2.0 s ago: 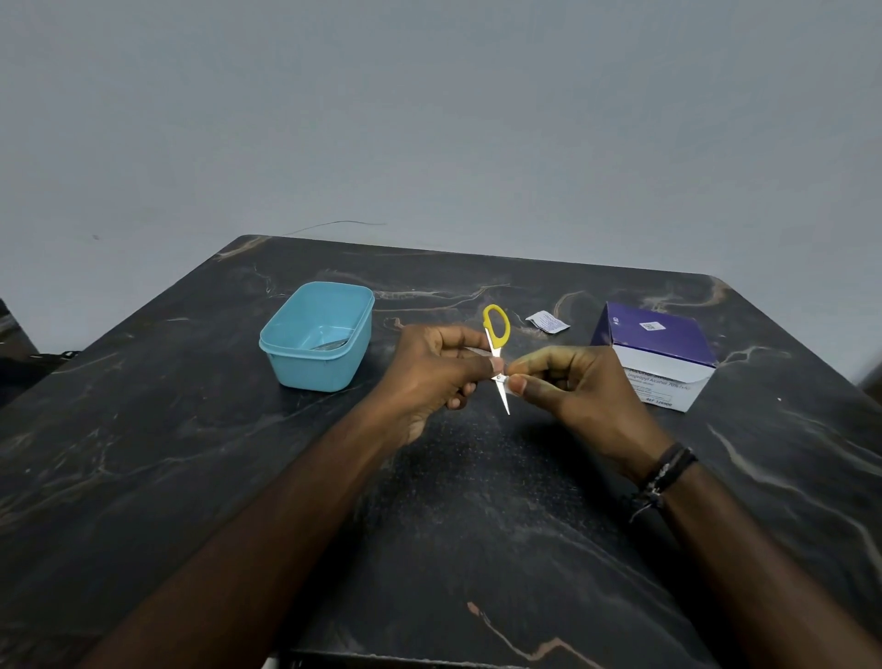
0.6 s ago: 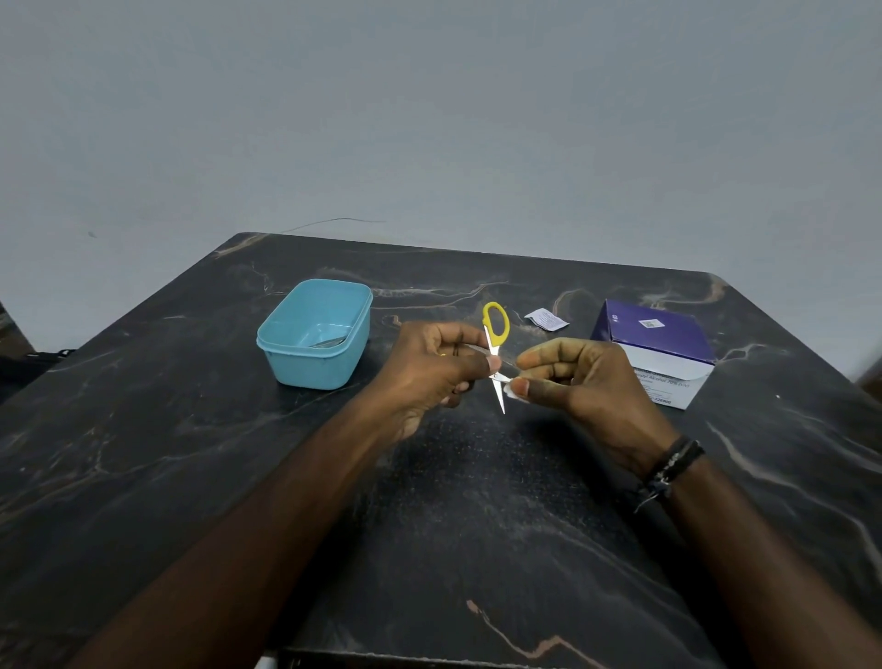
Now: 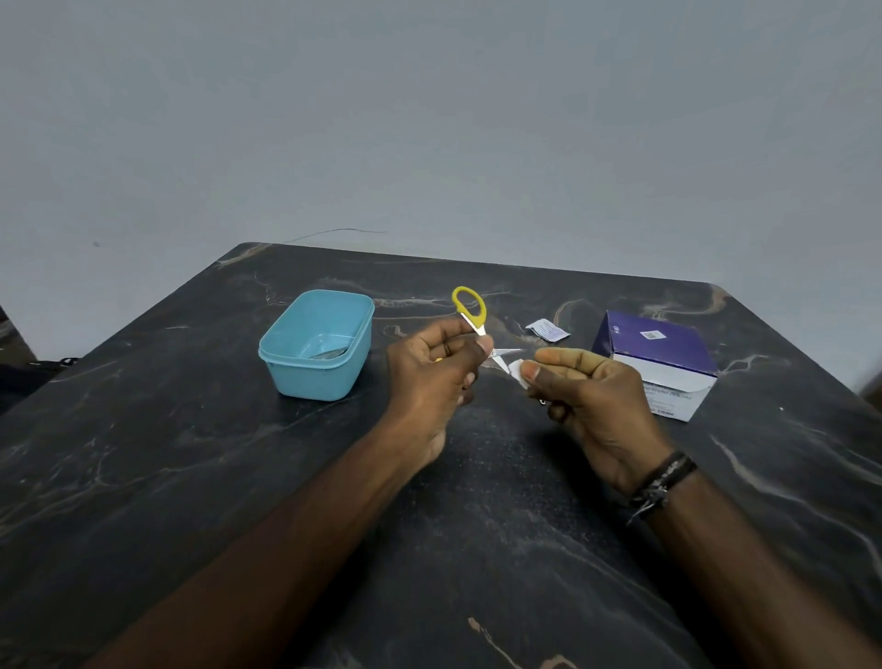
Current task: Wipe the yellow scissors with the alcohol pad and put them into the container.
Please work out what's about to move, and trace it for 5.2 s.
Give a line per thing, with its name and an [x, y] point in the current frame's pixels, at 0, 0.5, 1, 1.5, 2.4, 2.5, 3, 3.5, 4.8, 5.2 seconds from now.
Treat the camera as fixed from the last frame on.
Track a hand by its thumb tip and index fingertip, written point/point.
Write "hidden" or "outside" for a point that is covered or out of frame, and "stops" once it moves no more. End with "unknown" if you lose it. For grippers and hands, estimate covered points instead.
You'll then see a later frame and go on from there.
yellow-handled scissors: [485, 341] [487, 341] [490, 343] [489, 343] [491, 347] [497, 350] [497, 348] [491, 353] [521, 373] [516, 376]
white alcohol pad: [518, 371] [520, 363] [518, 365] [518, 367] [506, 380] [507, 379] [506, 377] [545, 354] [517, 377] [510, 382]
left hand: [490, 344]/[482, 333] [492, 342]/[483, 329] [495, 342]/[486, 328] [493, 343]/[487, 329] [497, 349]/[490, 337] [502, 353]/[497, 341] [502, 352]/[493, 337] [495, 365]/[486, 344] [510, 398]/[522, 361] [505, 395]/[519, 363]
right hand: [521, 368]/[532, 357] [525, 360]/[532, 350] [522, 362]/[531, 355] [519, 361]/[532, 353] [506, 375]/[533, 337] [505, 372]/[536, 334] [506, 371]/[538, 330] [549, 347]/[571, 324] [518, 373]/[539, 336] [511, 380]/[533, 339]

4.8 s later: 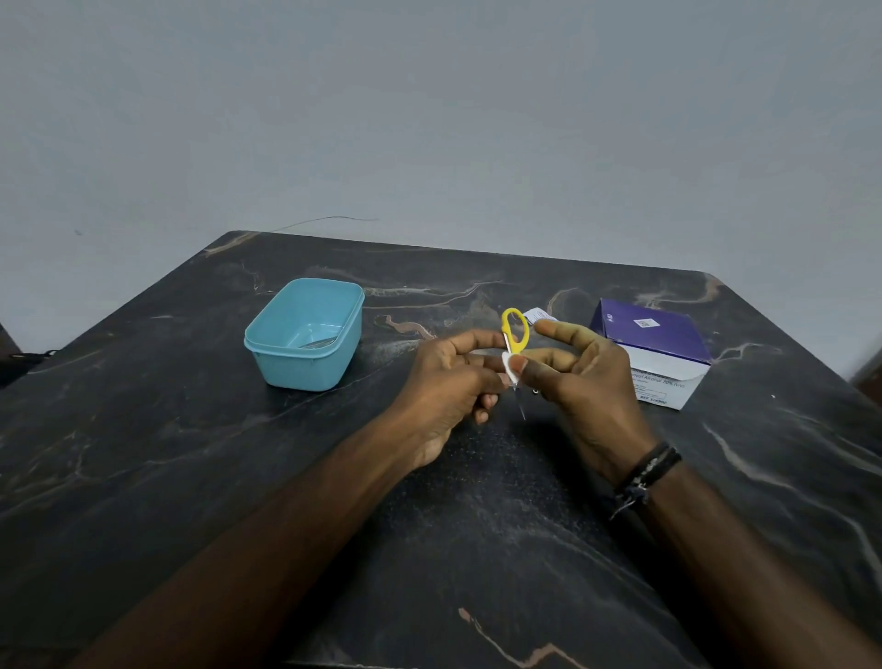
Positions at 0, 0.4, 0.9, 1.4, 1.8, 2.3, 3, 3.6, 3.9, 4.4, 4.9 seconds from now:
yellow-handled scissors: [513, 361] [508, 364] [513, 362] [517, 363] [517, 369] [520, 383] [524, 353] [473, 334] [465, 330] [466, 329] [473, 325]
white alcohol pad: [509, 366] [502, 371] [513, 362] [528, 347] [522, 345] [524, 349] [560, 323] [527, 343] [529, 341] [509, 382] [491, 398]
left hand: [502, 387]/[514, 349] [497, 384]/[511, 352] [508, 385]/[517, 354] [515, 374]/[516, 370] [516, 372]/[515, 380] [519, 385]/[519, 397] [516, 354]/[502, 336] [487, 331]/[482, 338] [477, 325]/[477, 331] [477, 331]/[462, 321] [478, 328]/[466, 332]
right hand: [510, 361]/[531, 324] [503, 368]/[525, 327] [509, 357]/[541, 320] [530, 343]/[548, 319] [525, 341]/[546, 317] [524, 344]/[544, 317] [562, 318]/[582, 306] [526, 338]/[544, 320] [529, 337]/[553, 318] [506, 378]/[522, 338] [492, 395]/[503, 352]

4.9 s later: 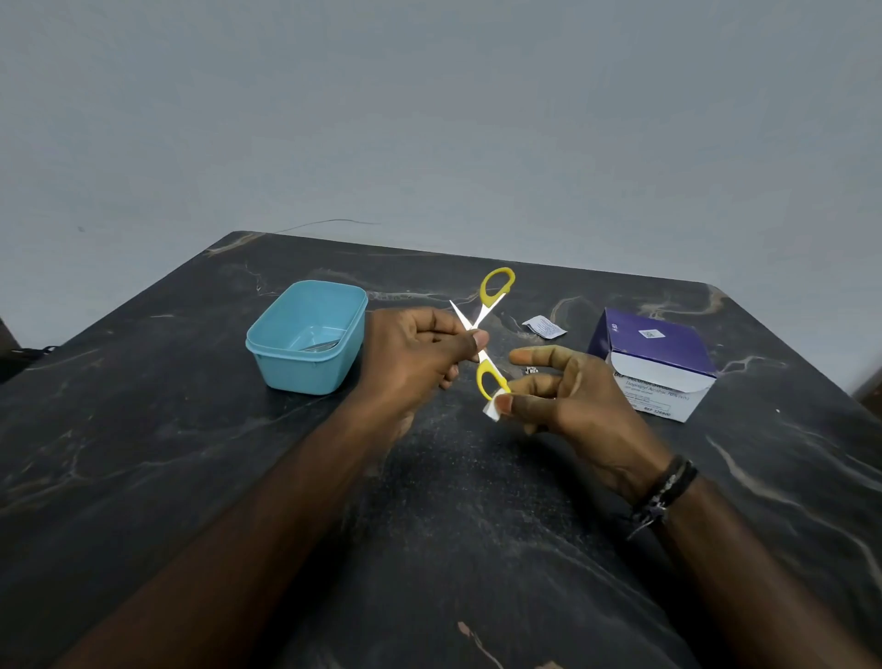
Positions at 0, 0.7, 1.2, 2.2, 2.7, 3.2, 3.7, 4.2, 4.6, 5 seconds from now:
yellow-handled scissors: [477, 332] [466, 338] [486, 357] [485, 351] [477, 341] [482, 349] [493, 375] stops
white alcohol pad: [493, 407] [499, 399] [499, 399] [498, 403] [496, 396] [498, 398] [580, 332] [527, 378] [518, 382] [511, 393]
left hand: [482, 336]/[469, 339] [472, 334]/[460, 344] [492, 355]/[480, 361] [492, 350]/[479, 353] [480, 340]/[471, 346] [487, 349]/[475, 352] [496, 373]/[494, 369] [491, 373]/[493, 349] [499, 380]/[491, 363] [494, 374]/[488, 363]
right hand: [495, 404]/[507, 360] [497, 386]/[519, 348] [492, 387]/[512, 344] [484, 410]/[493, 376] [485, 404]/[498, 371] [486, 402]/[498, 377] [584, 326]/[593, 317] [525, 372]/[522, 366] [516, 375]/[515, 368] [507, 389]/[506, 381]

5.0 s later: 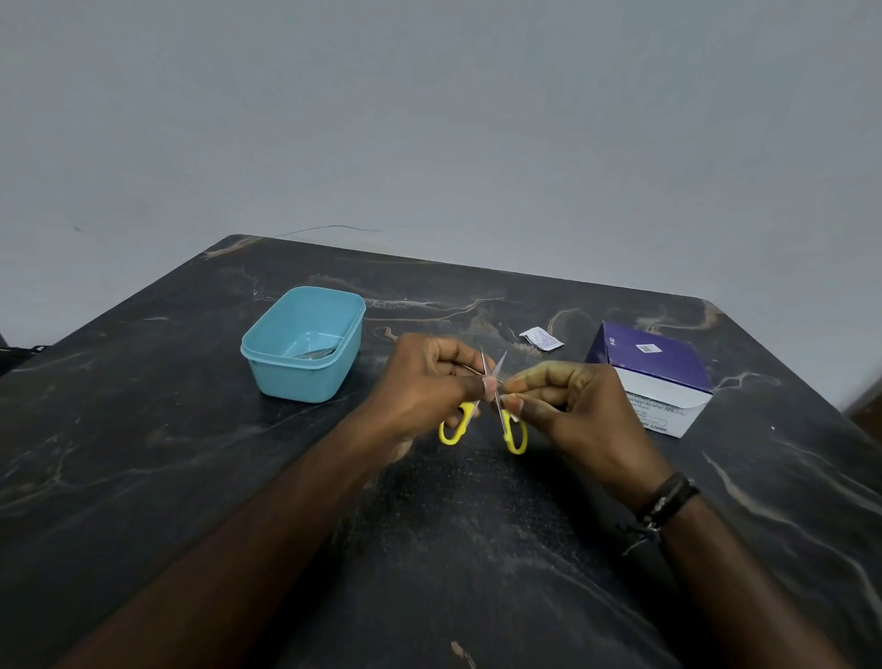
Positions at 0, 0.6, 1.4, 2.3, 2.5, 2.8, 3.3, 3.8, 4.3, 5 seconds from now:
yellow-handled scissors: [491, 392] [482, 380] [483, 378] [477, 365] [474, 361] [499, 400] [486, 388] [495, 409] [506, 400] [512, 405]
white alcohol pad: [509, 406] [521, 403] [517, 407] [512, 392] [524, 387] [542, 374] [545, 369] [543, 362] [550, 353] [543, 364]
left hand: [492, 386]/[486, 374] [481, 372]/[484, 363] [481, 369]/[484, 359] [476, 361]/[476, 351] [474, 360]/[470, 352] [502, 408]/[502, 380] [485, 389]/[490, 382] [494, 415]/[496, 414] [509, 404]/[509, 403] [515, 411]/[514, 400]
right hand: [504, 401]/[504, 394] [523, 390]/[515, 391] [517, 397]/[508, 393] [508, 393]/[510, 385] [519, 382]/[522, 377] [544, 364]/[552, 358] [551, 359]/[541, 360] [548, 357]/[553, 346] [560, 350]/[552, 342] [550, 352]/[536, 356]

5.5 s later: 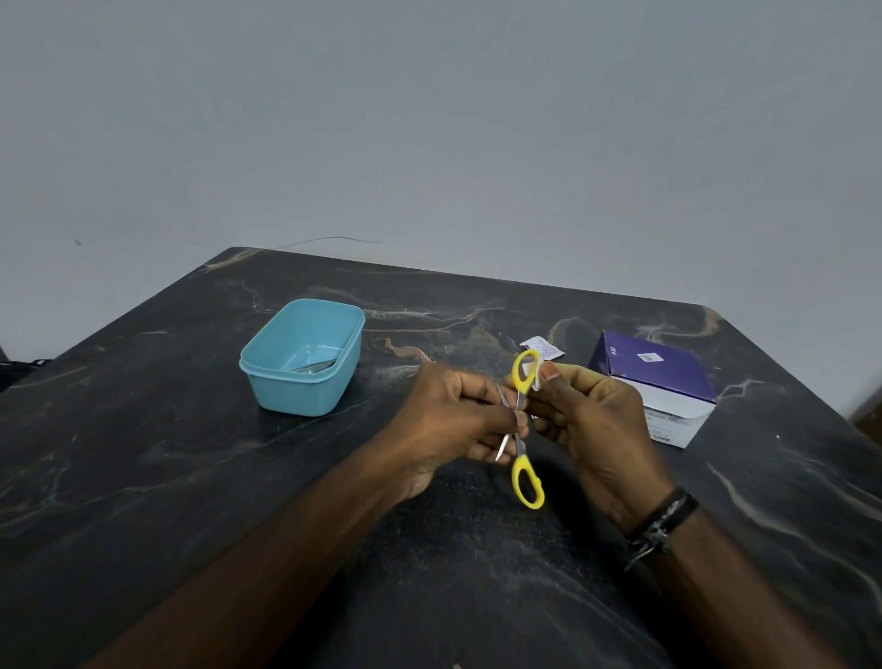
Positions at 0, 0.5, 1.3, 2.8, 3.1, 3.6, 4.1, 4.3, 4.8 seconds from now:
yellow-handled scissors: [518, 423] [522, 427] [521, 428] [462, 360] [450, 370] [462, 400] [492, 415] stops
white alcohol pad: [535, 374] [531, 372] [537, 372] [505, 399] [517, 376] [504, 387] [517, 379] [521, 376] [509, 378]
left hand: [521, 423]/[518, 413] [526, 425]/[523, 421] [527, 428]/[527, 420] [454, 337]/[428, 318] [444, 344]/[436, 320] [467, 369]/[461, 345] [498, 377]/[507, 361] [505, 381]/[506, 371] [507, 390]/[505, 381]
right hand: [539, 365]/[520, 374] [531, 370]/[513, 388] [539, 368]/[518, 382] [494, 401]/[485, 415] [525, 375]/[514, 381] [511, 393]/[515, 389] [522, 385]/[528, 383] [527, 383]/[531, 359] [515, 392]/[520, 386]

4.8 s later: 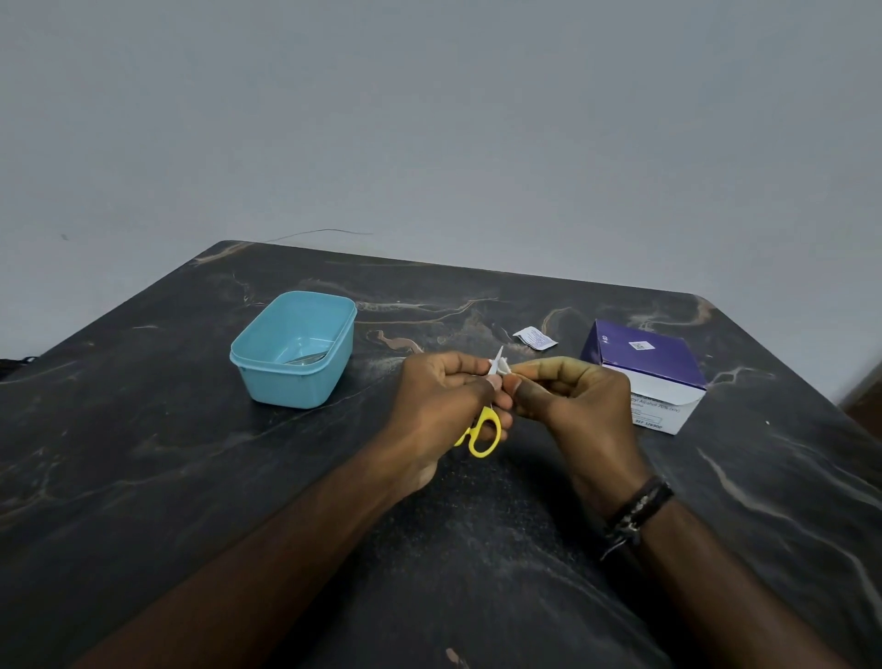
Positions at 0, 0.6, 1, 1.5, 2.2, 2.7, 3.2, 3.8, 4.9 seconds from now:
yellow-handled scissors: [487, 401] [489, 409] [494, 407] [506, 390] [517, 400] [474, 355] [453, 347] [497, 398] [253, 238]
white alcohol pad: [500, 367] [507, 375] [511, 375] [518, 367] [553, 347] [512, 377] [498, 411] [501, 387] [534, 353]
left hand: [499, 379]/[497, 370] [500, 384]/[512, 363] [507, 403]/[500, 351] [505, 403]/[498, 374] [515, 416]/[506, 387] [466, 338]/[444, 324] [441, 313]/[433, 315] [486, 373]/[491, 363] [242, 239]/[242, 227]
right hand: [507, 381]/[512, 376] [510, 382]/[498, 383] [504, 376]/[503, 404] [509, 370]/[503, 395] [552, 344]/[537, 364] [509, 382]/[509, 394] [492, 413]/[500, 429] [500, 385]/[499, 400] [534, 351]/[529, 365]

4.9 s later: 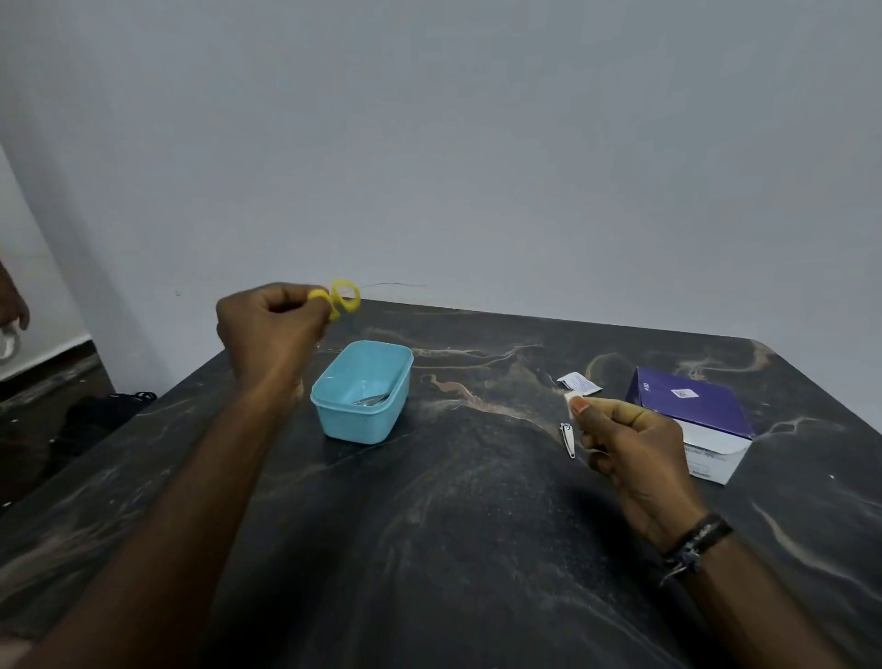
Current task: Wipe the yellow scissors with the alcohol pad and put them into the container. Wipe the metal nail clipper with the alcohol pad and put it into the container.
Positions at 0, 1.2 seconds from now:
white alcohol pad: [572, 400] [599, 390]
left hand: [327, 304]/[328, 295] [347, 355]/[374, 331]
right hand: [572, 398]/[568, 411] [598, 389]/[594, 397]

